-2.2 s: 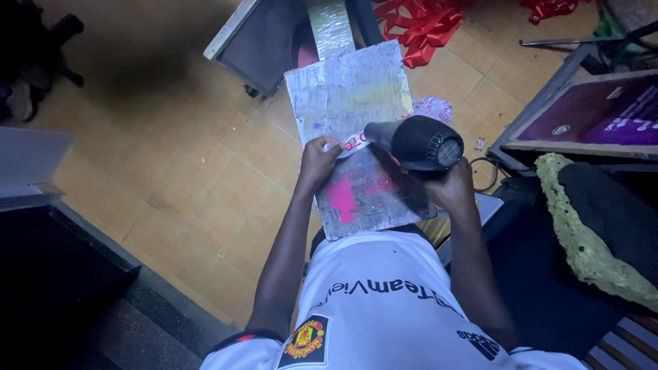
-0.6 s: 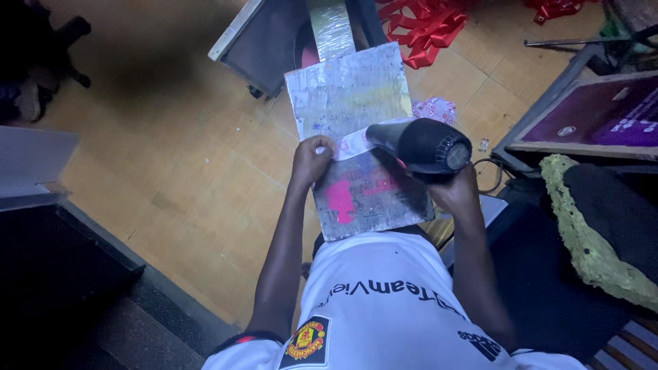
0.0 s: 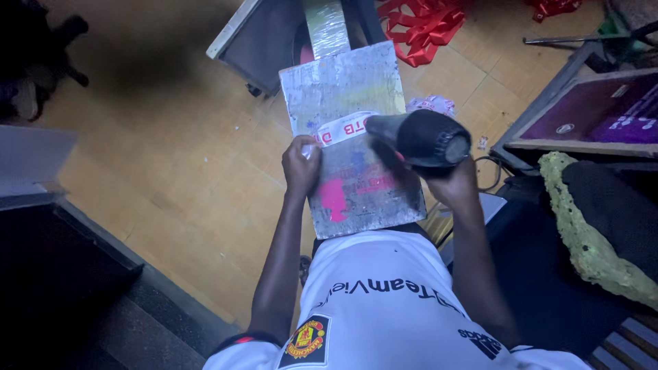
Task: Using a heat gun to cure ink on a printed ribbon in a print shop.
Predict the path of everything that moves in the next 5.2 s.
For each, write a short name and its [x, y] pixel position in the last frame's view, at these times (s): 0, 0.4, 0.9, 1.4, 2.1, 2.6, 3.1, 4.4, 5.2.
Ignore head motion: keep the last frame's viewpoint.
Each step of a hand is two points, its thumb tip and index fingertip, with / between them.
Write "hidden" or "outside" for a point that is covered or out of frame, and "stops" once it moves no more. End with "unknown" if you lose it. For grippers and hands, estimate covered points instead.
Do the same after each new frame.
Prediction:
black hair dryer: [423, 138] [389, 143] [378, 144] [408, 139] [432, 126] [449, 133] [461, 131] [386, 152] [390, 155]
white ribbon with red DTB print: [347, 128] [331, 132] [324, 135] [342, 130] [333, 129] [373, 120] [382, 110] [371, 102] [370, 101]
left hand: [317, 146]/[316, 142] [311, 144]/[311, 139] [299, 136]/[302, 137] [310, 136]/[306, 135] [295, 144]/[288, 140] [352, 117]/[351, 116] [373, 104]/[370, 102] [342, 95]/[346, 95] [346, 97]/[350, 98]
right hand: [398, 173]/[412, 154] [372, 175]/[387, 155] [368, 168]/[387, 156] [394, 158]/[412, 148] [397, 169]/[419, 147] [415, 168]/[437, 150] [427, 162]/[446, 146] [374, 180]/[381, 169] [402, 106]/[403, 108]

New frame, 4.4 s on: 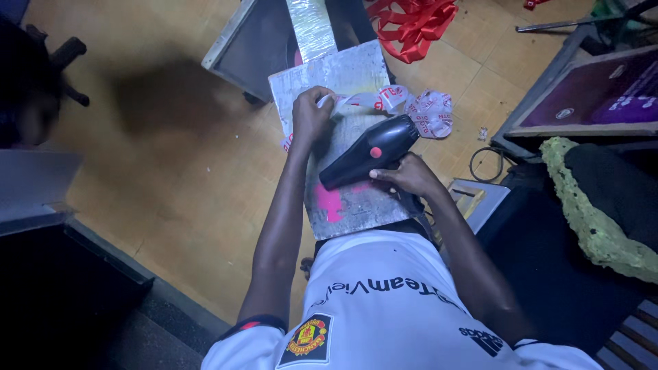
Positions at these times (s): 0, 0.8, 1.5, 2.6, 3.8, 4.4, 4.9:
white ribbon with red DTB print: [360, 101] [360, 100] [358, 98] [351, 98] [348, 107] [344, 107] [346, 99]
left hand: [331, 96]/[335, 96] [334, 97]/[339, 98] [331, 98]/[333, 98] [344, 95]/[346, 94] [318, 113]/[314, 115] [298, 123]/[298, 123] [296, 117]/[296, 120]
right hand: [368, 178]/[375, 167] [392, 103]/[394, 104] [388, 78]/[386, 74] [359, 90]/[358, 94] [382, 90]/[379, 89] [382, 98]/[389, 94] [393, 83]/[391, 81]

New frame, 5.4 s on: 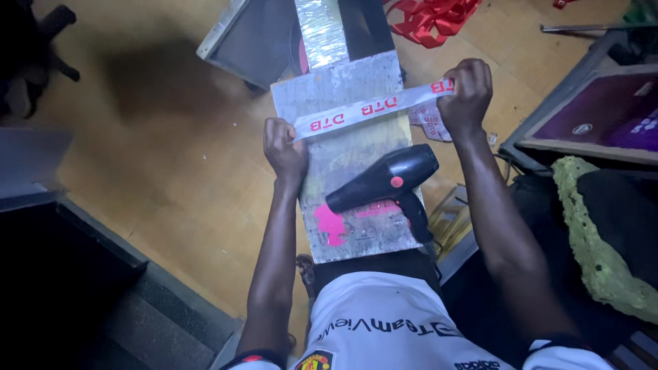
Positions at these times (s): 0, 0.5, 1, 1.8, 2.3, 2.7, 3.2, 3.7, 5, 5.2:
black hair dryer: [392, 178] [392, 178] [392, 178] [415, 181] [394, 177] [388, 162] [378, 153] [404, 146] [386, 161] [402, 152]
white ribbon with red DTB print: [364, 110] [360, 125] [350, 127] [344, 127] [351, 128] [352, 122] [324, 133] [329, 133] [373, 113] [370, 112]
left hand: [293, 137]/[292, 138] [291, 137]/[289, 143] [297, 151]/[286, 130] [291, 134]/[276, 134] [300, 135]/[297, 133] [298, 131]/[299, 134] [295, 131]/[297, 135] [290, 134]/[294, 139] [326, 121]/[324, 125] [336, 123]/[335, 128]
right hand: [452, 84]/[449, 79] [426, 119]/[434, 101] [416, 196]/[415, 190] [397, 215]/[412, 196] [374, 207]/[387, 183] [367, 193]/[391, 173] [377, 179]/[403, 167] [392, 177]/[408, 159] [388, 191]/[401, 182] [405, 181]/[418, 179]

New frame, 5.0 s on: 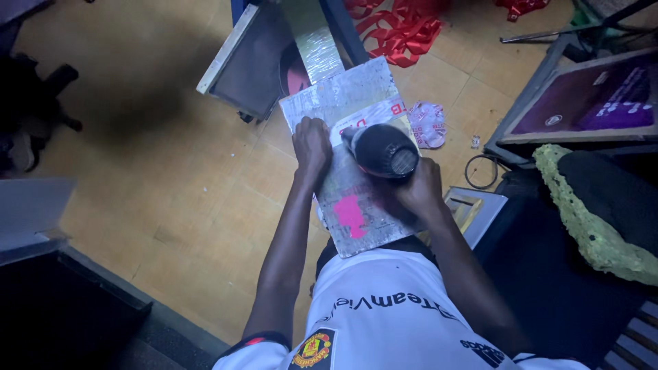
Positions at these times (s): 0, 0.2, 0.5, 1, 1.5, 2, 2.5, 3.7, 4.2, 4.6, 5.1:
black hair dryer: [382, 151] [395, 140] [426, 124] [453, 118] [450, 116] [439, 122] [420, 139] [386, 172] stops
white ribbon with red DTB print: [365, 116] [363, 114] [363, 123] [381, 113] [344, 73] [357, 120] [332, 107] [348, 132] [353, 114] [358, 119] [348, 118]
left hand: [324, 128]/[323, 132] [333, 127]/[334, 132] [346, 126]/[341, 128] [363, 117]/[359, 122] [315, 135]/[315, 137] [380, 160]/[375, 159] [311, 145]/[307, 149] [338, 140]/[332, 142] [315, 124]/[310, 127] [285, 130]/[284, 134] [280, 128]/[276, 137]
right hand: [388, 178]/[398, 170] [402, 167]/[413, 165] [426, 147]/[436, 147] [446, 142]/[460, 136] [435, 140]/[447, 138] [414, 150]/[425, 150] [406, 161]/[411, 162] [363, 127]/[348, 105] [388, 104]/[403, 95] [423, 107]/[441, 104] [398, 93]/[410, 100]

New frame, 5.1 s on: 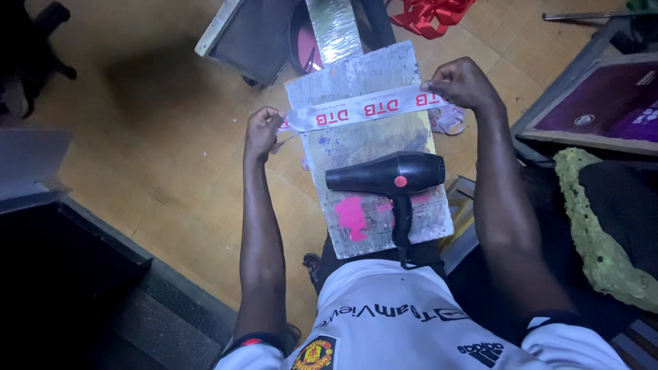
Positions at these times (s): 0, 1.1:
left hand: [284, 112]/[279, 123] [310, 112]/[309, 108]
right hand: [420, 85]/[434, 96] [396, 197]/[403, 198]

